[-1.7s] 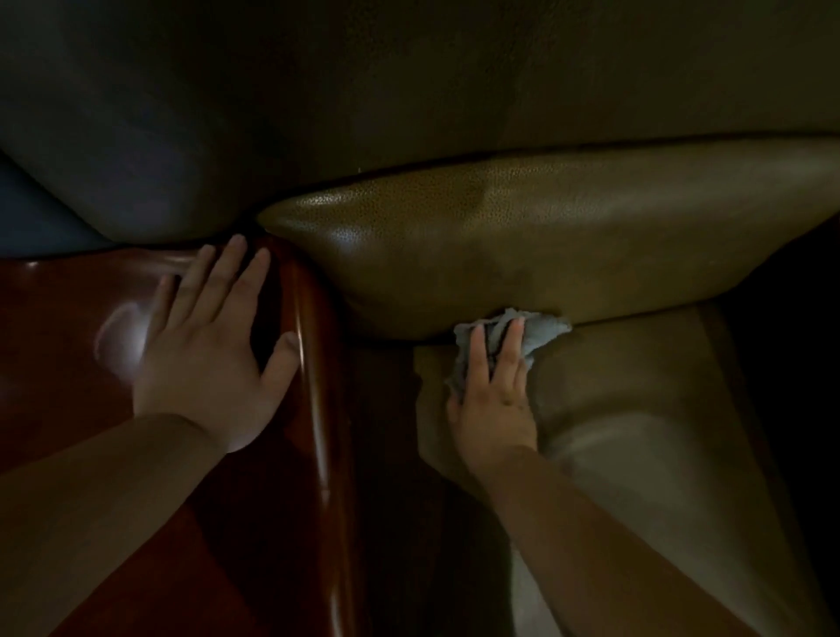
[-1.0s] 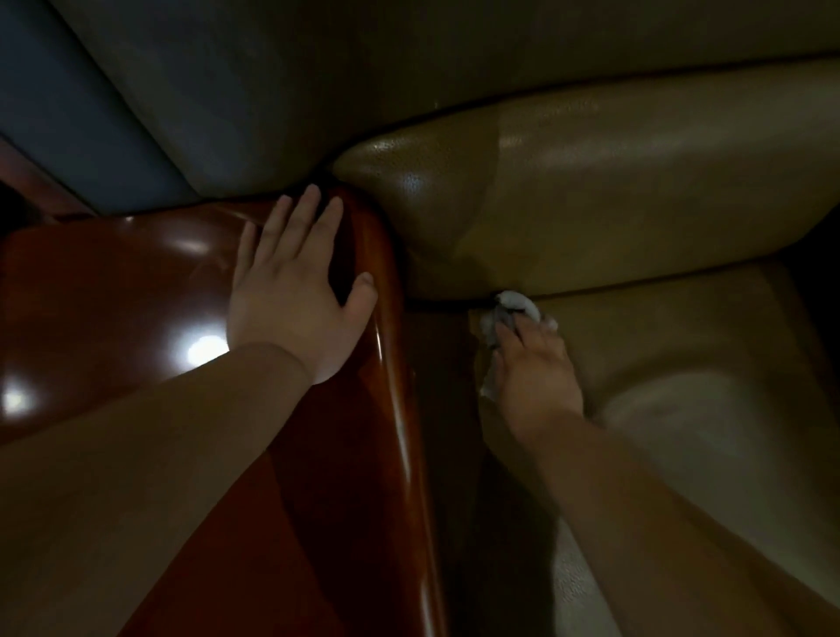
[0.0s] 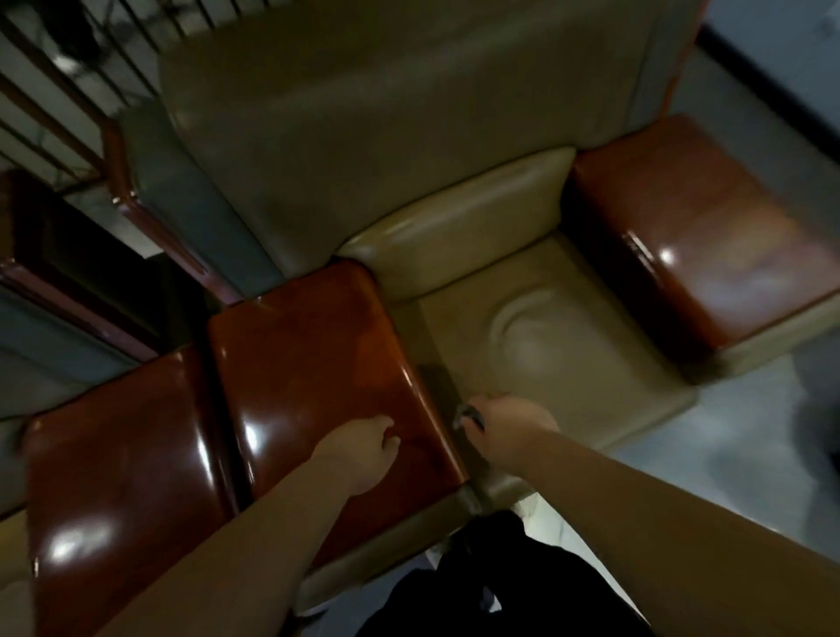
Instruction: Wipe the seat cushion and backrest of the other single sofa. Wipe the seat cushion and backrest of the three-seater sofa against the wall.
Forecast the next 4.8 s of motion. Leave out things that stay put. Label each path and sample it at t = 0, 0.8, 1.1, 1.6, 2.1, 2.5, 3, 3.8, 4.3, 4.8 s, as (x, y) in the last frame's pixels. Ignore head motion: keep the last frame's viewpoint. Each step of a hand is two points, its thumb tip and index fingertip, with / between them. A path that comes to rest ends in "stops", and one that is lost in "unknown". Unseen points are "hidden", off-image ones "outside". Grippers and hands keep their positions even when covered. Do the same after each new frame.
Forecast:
grey cleaning cloth: (467, 416) outside outside outside outside outside hidden outside outside outside
left hand: (395, 436)/(388, 419) outside outside outside outside outside outside outside outside outside
right hand: (459, 415)/(468, 417) outside outside outside outside outside unknown

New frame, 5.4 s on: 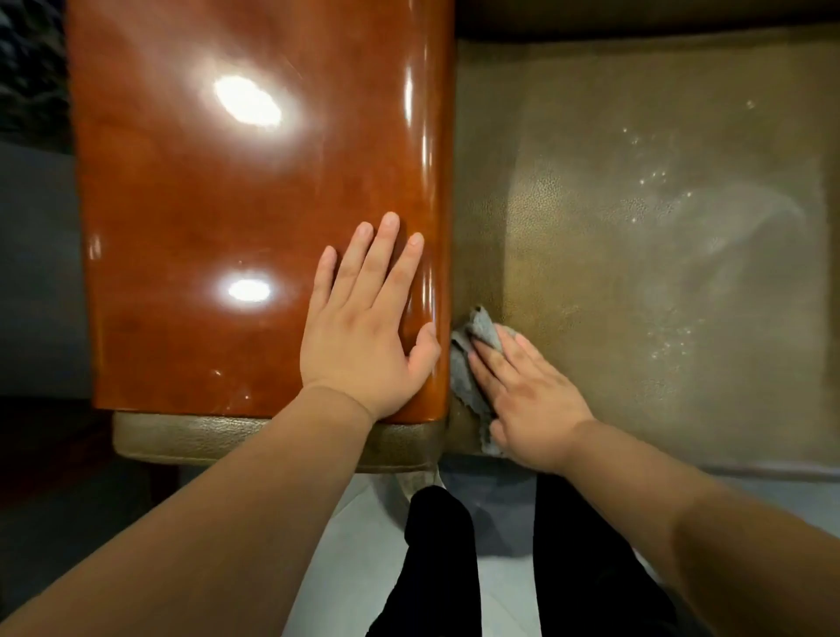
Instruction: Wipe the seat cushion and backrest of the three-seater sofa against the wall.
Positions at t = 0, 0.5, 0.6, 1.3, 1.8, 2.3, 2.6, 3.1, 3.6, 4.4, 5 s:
grey cleaning cloth: (472, 365) (469, 399) (490, 367) (576, 310) (543, 292) (584, 303) (676, 326) (597, 382) (643, 389) outside outside
left hand: (427, 317)/(410, 232) (427, 314)/(409, 230) (426, 314)/(408, 231) (430, 311)/(413, 230) (426, 311)/(410, 230) (426, 311)/(412, 231) (429, 311)/(416, 232) (527, 365)/(525, 299) (586, 347)/(557, 292) (585, 346)/(556, 292) (582, 345)/(550, 292)
right hand: (494, 423)/(476, 350) (492, 453)/(472, 409) (507, 392)/(502, 343) (532, 342)/(573, 291) (506, 328)/(540, 274) (546, 337)/(581, 284) (666, 364)/(685, 307) (595, 434)/(608, 369) (606, 439)/(632, 385) (819, 412)/outside outside

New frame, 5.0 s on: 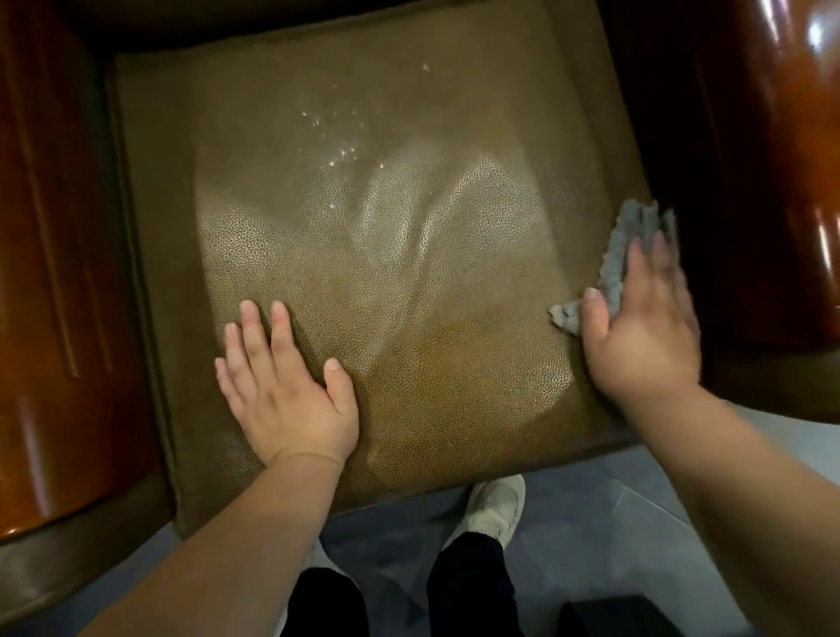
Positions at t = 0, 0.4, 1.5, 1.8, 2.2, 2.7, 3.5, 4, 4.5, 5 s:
grey cleaning cloth: (626, 256) (527, 273) (501, 168) (266, 273) (314, 181) (264, 180) (189, 100) (154, 118) (156, 119) (183, 102)
left hand: (326, 361)/(266, 308) (326, 361)/(265, 309) (244, 323)/(216, 283) (238, 317)/(191, 260) (242, 315)/(193, 262) (247, 319)/(195, 265) (232, 322)/(155, 293) (242, 321)/(147, 294) (247, 322)/(155, 293) (249, 325)/(179, 280)
right hand: (594, 288)/(648, 243) (517, 316)/(534, 248) (468, 205)/(511, 154) (263, 340)/(256, 273) (298, 240)/(317, 181) (258, 229)/(267, 167) (193, 135)/(190, 90) (157, 148)/(153, 120) (146, 133)/(135, 100) (170, 123)/(182, 87)

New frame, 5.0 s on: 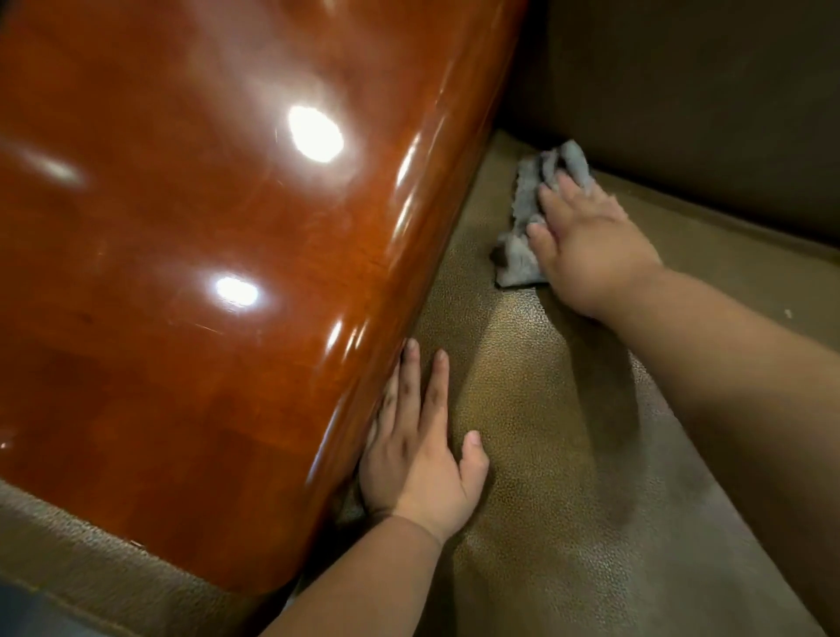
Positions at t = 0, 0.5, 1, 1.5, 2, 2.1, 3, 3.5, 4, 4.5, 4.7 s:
grey cleaning cloth: (538, 208) (559, 201) (500, 175) (596, 210) (643, 238) (556, 246) outside outside outside outside (767, 311)
left hand: (470, 436)/(435, 353) (526, 282)/(497, 213) (515, 271)/(471, 208) (513, 285)/(479, 211) (511, 275)/(475, 209) (507, 275)/(472, 211) (707, 247)/(676, 200) (674, 258)/(662, 202) (669, 262)/(661, 200) stops
right hand: (523, 224)/(538, 189) (552, 236)/(558, 188) (490, 178)/(493, 138) (563, 212)/(591, 176) (623, 253)/(648, 219) (539, 271)/(547, 222) outside outside outside outside (719, 337)/(772, 297)

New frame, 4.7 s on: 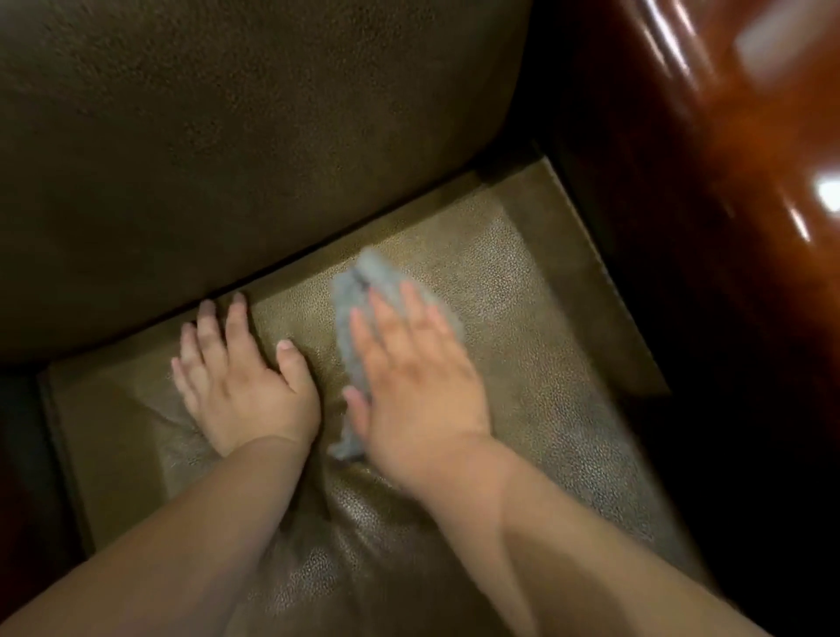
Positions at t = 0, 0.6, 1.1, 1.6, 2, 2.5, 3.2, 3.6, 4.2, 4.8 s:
grey cleaning cloth: (377, 322) (344, 444) (415, 469) (397, 464) (482, 329) (501, 237) (436, 95) (379, 124) (386, 81) (471, 120)
left hand: (279, 346)/(228, 303) (275, 343)/(235, 296) (256, 498)/(222, 429) (261, 495)/(218, 430) (259, 496)/(222, 429) (250, 496)/(218, 428) (73, 105)/outside (139, 113)/outside (140, 101)/outside (139, 112)/outside
right hand: (356, 383)/(373, 303) (329, 502)/(314, 423) (405, 543)/(407, 452) (380, 533)/(389, 445) (434, 373)/(472, 307) (474, 277)/(507, 235) (515, 32)/(468, 70) (305, 143)/(397, 78) (291, 79)/(405, 42) (455, 84)/(509, 110)

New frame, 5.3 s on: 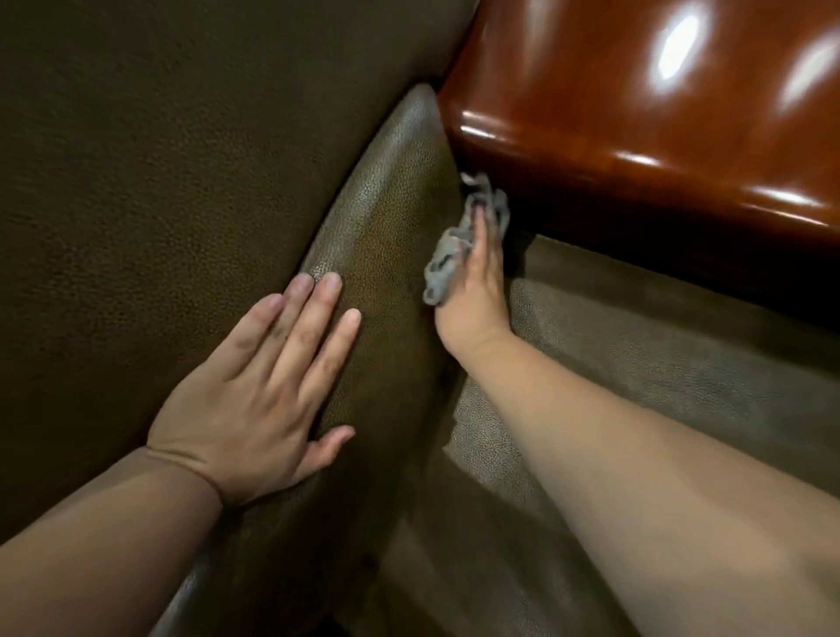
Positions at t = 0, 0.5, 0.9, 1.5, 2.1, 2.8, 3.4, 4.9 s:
grey cleaning cloth: (466, 236) (476, 301) (447, 280) (416, 260) (387, 448) (353, 417) (320, 325) (420, 320)
left hand: (345, 409)/(337, 297) (346, 408)/(337, 297) (350, 408)/(339, 295) (350, 406)/(336, 296) (265, 614)/(265, 496) (244, 613)/(242, 512) (245, 610)/(237, 511) (247, 613)/(250, 521)
right hand: (441, 265)/(476, 218) (452, 310)/(485, 292) (409, 318)/(443, 267) (393, 328)/(408, 261) (346, 501)/(378, 429) (293, 473)/(331, 404) (281, 358)/(302, 301) (393, 324)/(443, 292)

